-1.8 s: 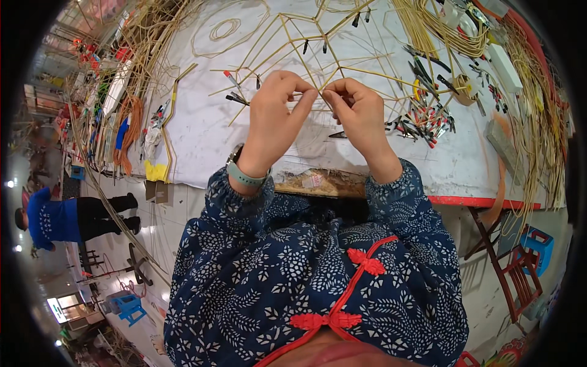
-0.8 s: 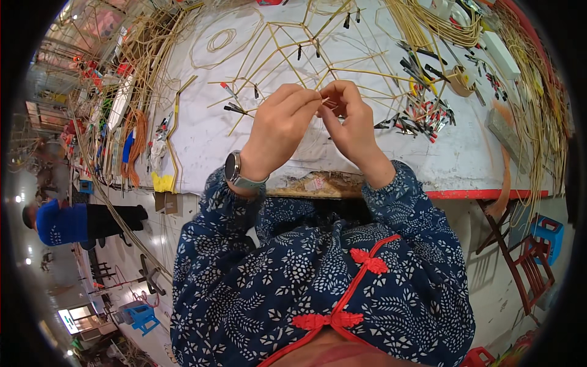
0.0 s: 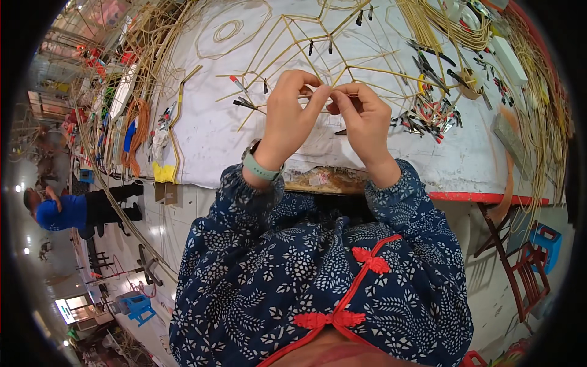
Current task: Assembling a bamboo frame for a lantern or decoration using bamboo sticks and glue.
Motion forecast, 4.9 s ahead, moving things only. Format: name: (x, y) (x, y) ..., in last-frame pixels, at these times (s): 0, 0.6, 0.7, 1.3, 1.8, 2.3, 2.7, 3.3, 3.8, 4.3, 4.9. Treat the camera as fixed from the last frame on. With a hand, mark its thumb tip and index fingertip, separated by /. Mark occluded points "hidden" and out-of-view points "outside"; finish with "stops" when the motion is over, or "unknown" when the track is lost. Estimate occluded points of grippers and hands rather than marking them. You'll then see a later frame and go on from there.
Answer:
left hand: (325, 89)/(318, 88) (320, 85)/(317, 90) (321, 85)/(316, 91) (323, 78)/(319, 78) (322, 80)/(320, 75) (326, 94)/(320, 91) (326, 95)/(322, 89) (323, 87)/(319, 85) (328, 96)/(327, 85) (320, 100)/(325, 92) (326, 105)/(328, 100)
right hand: (336, 94)/(333, 91) (332, 85)/(328, 88) (331, 83)/(326, 85) (344, 77)/(346, 74) (332, 80)/(334, 79) (330, 109)/(324, 104) (338, 81)/(337, 78) (331, 80)/(340, 90) (335, 94)/(337, 89) (493, 82)/(499, 84) (510, 151)/(507, 131)

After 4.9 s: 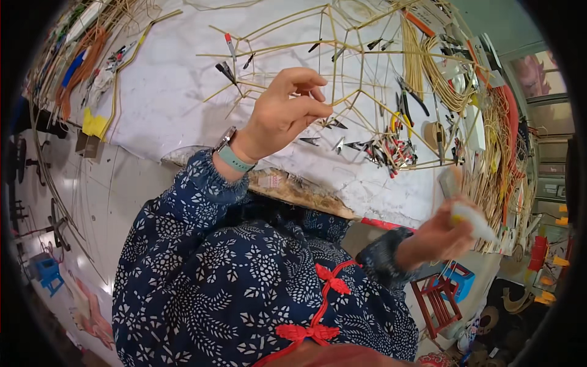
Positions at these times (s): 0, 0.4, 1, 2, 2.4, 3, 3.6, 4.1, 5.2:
bamboo stick frame: (335, 64) (338, 68) (340, 68) (344, 69) (344, 69) (341, 70) (335, 74) (349, 63) (345, 63)
white glue bottle: (471, 221) (358, 152) (360, 150) hidden hidden hidden hidden hidden hidden
left hand: (319, 111)/(327, 109) (316, 112)/(323, 111) (316, 112)/(322, 112) (301, 100)/(312, 91) (307, 102)/(309, 95) (314, 106)/(316, 99) (398, 136)/(409, 134) (406, 150)/(409, 140) (417, 156)/(409, 149)
right hand: (466, 215)/(466, 198) (345, 152)/(358, 131) (349, 150)/(359, 126) (447, 138)/(455, 140) (465, 138)/(474, 139) (437, 150)/(442, 142) (430, 152)/(438, 144) (422, 162)/(435, 152) (433, 151)/(435, 146)

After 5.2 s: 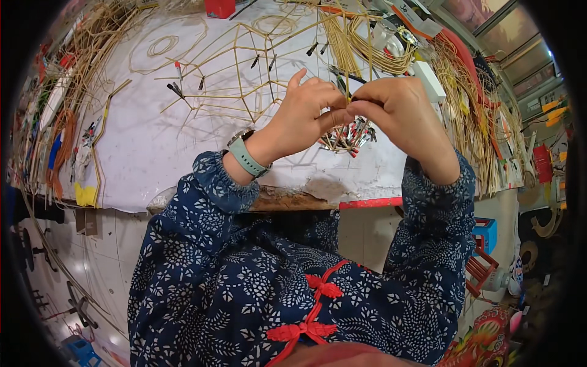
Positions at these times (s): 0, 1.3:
bamboo stick frame: (261, 73) (274, 81)
left hand: (349, 119)/(339, 118) (330, 135)/(324, 122)
right hand: (359, 107)/(359, 102) (407, 158)/(410, 160)

